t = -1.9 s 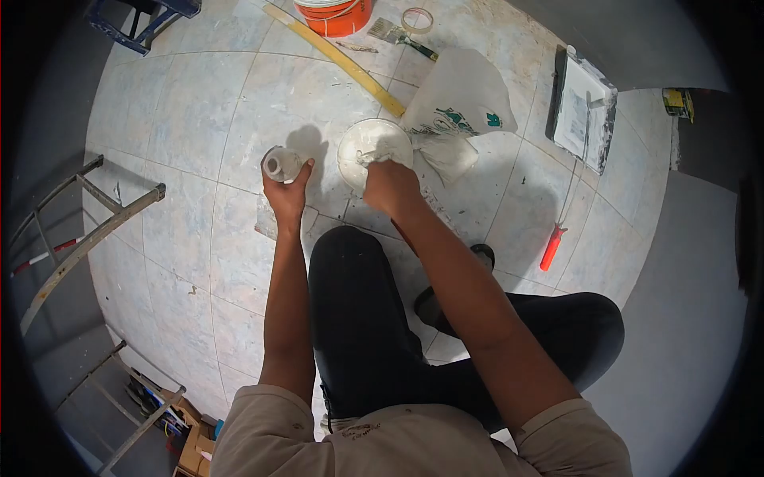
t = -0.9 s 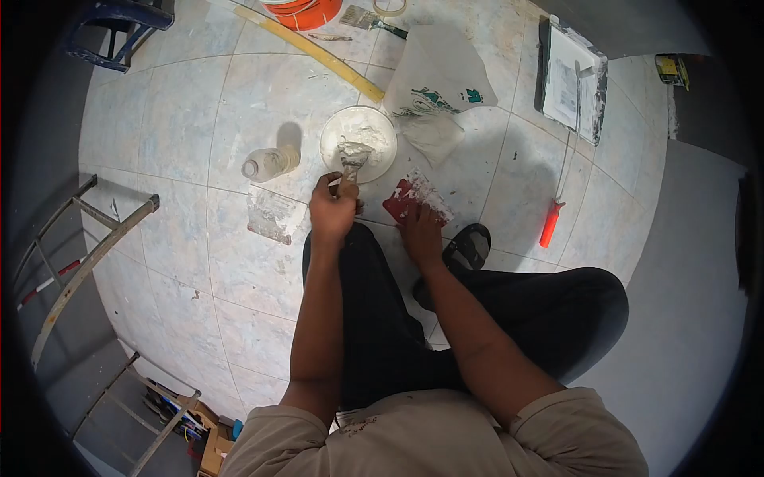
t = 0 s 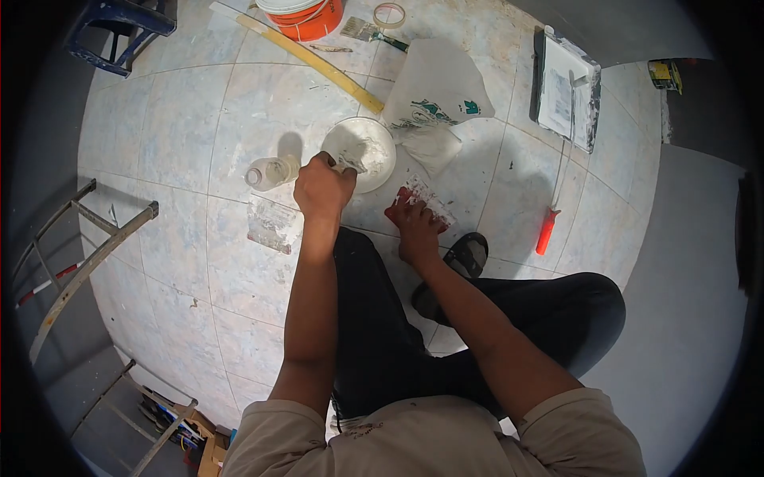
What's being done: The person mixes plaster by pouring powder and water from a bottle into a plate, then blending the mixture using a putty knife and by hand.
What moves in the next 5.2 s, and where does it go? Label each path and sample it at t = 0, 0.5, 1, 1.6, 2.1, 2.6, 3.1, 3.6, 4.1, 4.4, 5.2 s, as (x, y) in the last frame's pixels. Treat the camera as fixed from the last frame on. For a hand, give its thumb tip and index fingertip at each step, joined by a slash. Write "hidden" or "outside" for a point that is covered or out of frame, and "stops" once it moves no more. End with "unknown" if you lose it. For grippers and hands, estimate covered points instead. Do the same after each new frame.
metal putty knife with wooden handle: (346, 166) (347, 163) (342, 171) (339, 171) (344, 167) (338, 171) (338, 169) (335, 179) (336, 172) (339, 171) (327, 164)
red plastic scraper: (423, 206) (428, 202) (386, 165) (344, 146) (351, 148) (392, 160) (374, 139) (335, 165) (339, 152) (355, 143) (400, 163)
left hand: (348, 171)/(331, 165) (348, 174)/(329, 169) (343, 180)/(325, 174) (340, 178)/(326, 178) (343, 175)/(327, 173) (341, 174)/(327, 179) (315, 194)/(325, 173) (331, 195)/(329, 184) (334, 189)/(331, 180) (330, 191)/(326, 179) (317, 175)/(317, 160)
right hand: (407, 233)/(403, 197) (409, 216)/(401, 193) (397, 181)/(398, 177) (351, 162)/(353, 157) (361, 163)/(361, 160) (390, 157)/(395, 152) (376, 156)/(380, 150) (346, 177)/(344, 174) (349, 161)/(351, 162) (365, 158)/(368, 152) (397, 150)/(403, 150)

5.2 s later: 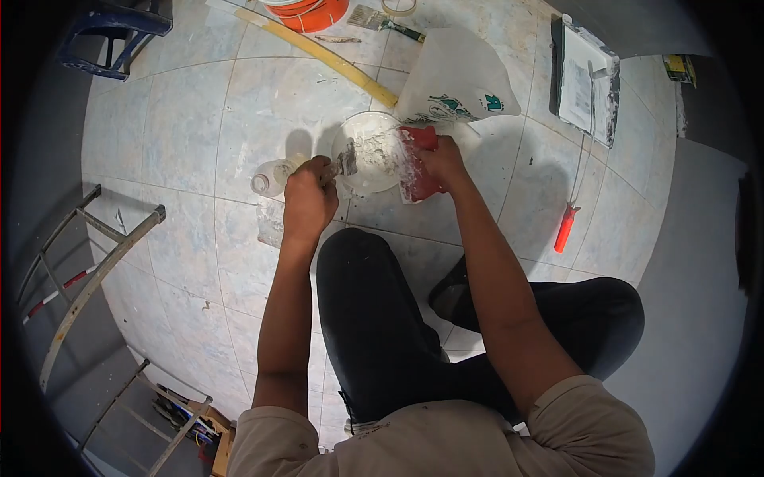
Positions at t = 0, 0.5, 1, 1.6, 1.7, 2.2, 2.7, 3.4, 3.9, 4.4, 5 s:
metal putty knife with wooden handle: (339, 166) (349, 159) (346, 159) (338, 160) (338, 160) (341, 160) (340, 161) (342, 159) (355, 159) (354, 155) (342, 187)
red plastic scraper: (418, 162) (372, 141) (364, 137) (414, 159) (410, 158) (362, 150) (384, 158) (387, 157) (370, 149) (385, 158) (420, 164)
left hand: (329, 178)/(328, 161) (343, 163)/(338, 156) (338, 164)/(337, 158) (331, 164)/(325, 157) (330, 167)/(326, 157) (333, 164)/(328, 156) (334, 161)/(328, 157) (332, 168)/(327, 159) (347, 174)/(348, 171) (347, 166)/(347, 166) (334, 213)/(323, 201)
right hand: (413, 148)/(420, 146) (370, 156)/(370, 153) (361, 149)/(366, 146) (420, 147)/(423, 142) (416, 143)/(418, 142) (370, 156)/(371, 151) (388, 147)/(393, 144) (387, 146)/(393, 143) (379, 153)/(381, 148) (389, 144)/(396, 142) (418, 155)/(424, 146)

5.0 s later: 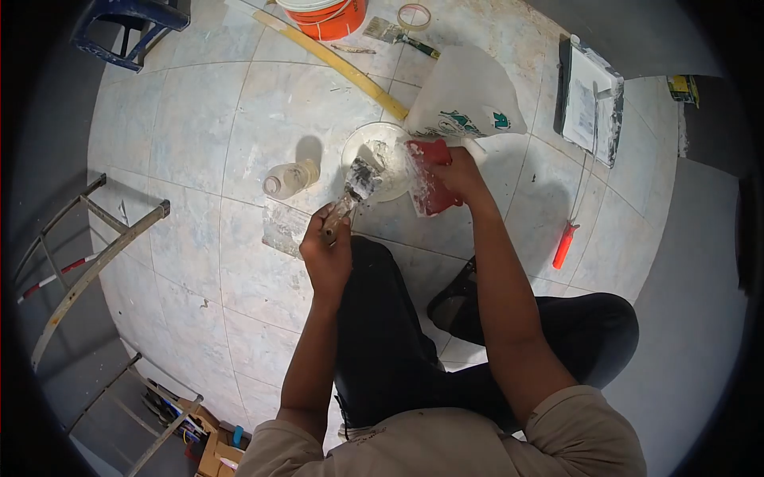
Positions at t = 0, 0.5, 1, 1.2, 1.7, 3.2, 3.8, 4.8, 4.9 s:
metal putty knife with wooden handle: (352, 194) (369, 194) (404, 185) (400, 178) (412, 197) (392, 179) (391, 172) (376, 170) (377, 172)
red plastic scraper: (431, 176) (435, 194) (427, 213) (406, 220) stops
left hand: (343, 219)/(332, 207) (384, 230)/(385, 210) (425, 226)/(417, 205) (417, 227)/(416, 216) (345, 187)/(346, 186) (343, 187)/(341, 184) (347, 187)/(341, 183) stops
right hand: (427, 167)/(432, 159) (441, 185)/(441, 180) (415, 195)/(425, 207) (413, 196)/(420, 196) (417, 207)/(424, 208) (396, 191)/(405, 172) (399, 195)/(400, 182) (387, 185)/(380, 170) (387, 189)/(380, 171)

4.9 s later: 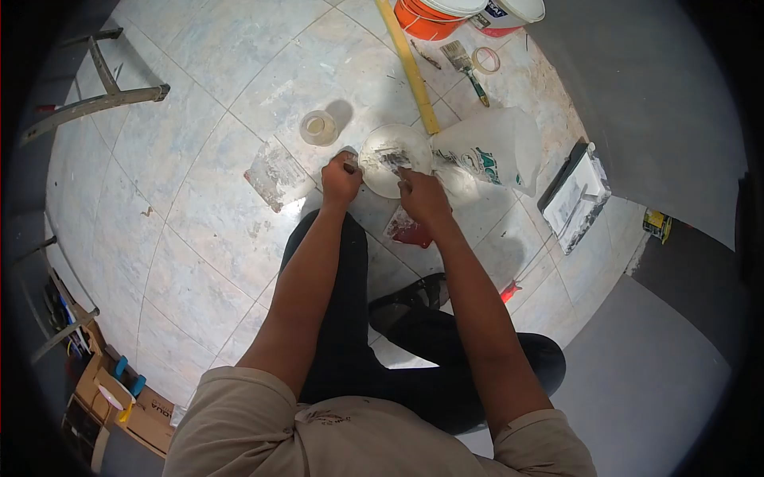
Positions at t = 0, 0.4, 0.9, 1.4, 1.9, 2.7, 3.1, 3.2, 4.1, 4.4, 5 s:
metal putty knife with wooden handle: (398, 166) (392, 173) (432, 165) (427, 152) (422, 143) (428, 146) (431, 140) (433, 136) (443, 127) (456, 123) (461, 120)
round white plate of plaster: (395, 160) (396, 160) (395, 161) (395, 159) (394, 156) (395, 144) (397, 133) (399, 128) (405, 125) (410, 118) (414, 111)
left hand: (359, 166)/(355, 163) (358, 167)/(355, 163) (360, 160)/(358, 155) (359, 149)/(358, 145) (358, 149)/(359, 138) (363, 150)/(363, 144) (361, 141)/(370, 131) (361, 139)/(370, 127) (361, 134)/(379, 122) (364, 128)/(380, 113) (358, 116)/(384, 105)
right hand: (400, 185)/(398, 167) (397, 196)/(394, 179) (441, 182)/(436, 166) (446, 170)/(431, 159) (445, 152)/(428, 149) (441, 163)/(430, 153) (441, 163)/(435, 144) (443, 161)/(437, 141) (458, 152)/(447, 132) (474, 155)/(463, 130) (478, 155)/(468, 127)

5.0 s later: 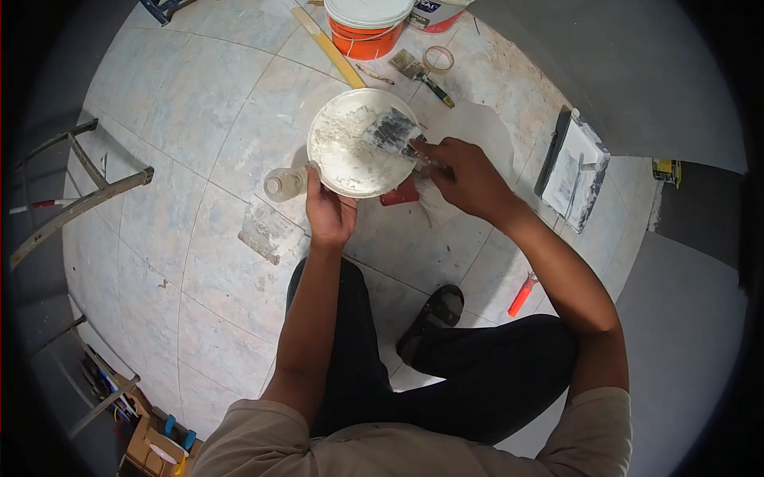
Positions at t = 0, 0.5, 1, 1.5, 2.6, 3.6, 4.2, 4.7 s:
metal putty knife with wooden handle: (405, 140) (433, 142) (626, 334) (563, 454) outside (613, 445) (500, 458) outside
round white plate of plaster: (364, 142) (361, 139) (457, 274) (485, 403) (446, 439) (488, 426) (477, 361) (472, 367)
left hand: (308, 165)/(335, 145) (281, 168)/(326, 123) (304, 333)/(388, 230) (348, 464)/(407, 402) outside/(354, 423) (415, 455)/(449, 391) (309, 398)/(355, 332) (318, 404)/(360, 349)
right hand: (432, 171)/(414, 144) (464, 184)/(444, 151) (631, 367)/(630, 345) (547, 475)/(567, 449) outside/(607, 469) (636, 437)/(636, 429) (533, 453)/(541, 452) (593, 472)/outside

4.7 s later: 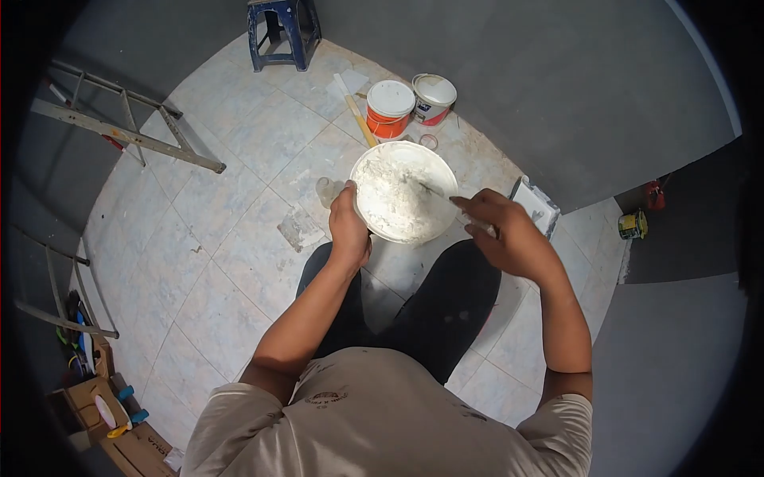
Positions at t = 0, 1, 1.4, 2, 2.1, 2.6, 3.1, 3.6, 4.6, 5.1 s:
metal putty knife with wooden handle: (444, 197) (427, 178) (414, 172) (394, 203) (399, 203) (457, 178) (438, 218) (428, 204) (405, 199) (431, 187)
round white plate of plaster: (403, 192) (416, 198) (412, 199) (401, 197) (402, 199) (404, 192) (384, 183) (391, 187) (391, 181) (384, 175)
left hand: (349, 184)/(366, 180) (366, 190)/(380, 194) (365, 194)/(380, 200) (345, 189)/(370, 191) (348, 187)/(373, 190) (343, 191)/(356, 184) (324, 183)/(347, 171) (333, 178)/(354, 182) (334, 178)/(351, 175) (326, 171)/(343, 167)
right hand: (476, 231)/(455, 204) (464, 211)/(449, 186) (455, 200)/(435, 182) (442, 235)/(419, 204) (451, 232)/(428, 202) (480, 196)/(471, 183) (453, 222)/(447, 232) (443, 207)/(440, 213) (449, 243)/(419, 204) (457, 215)/(444, 184)

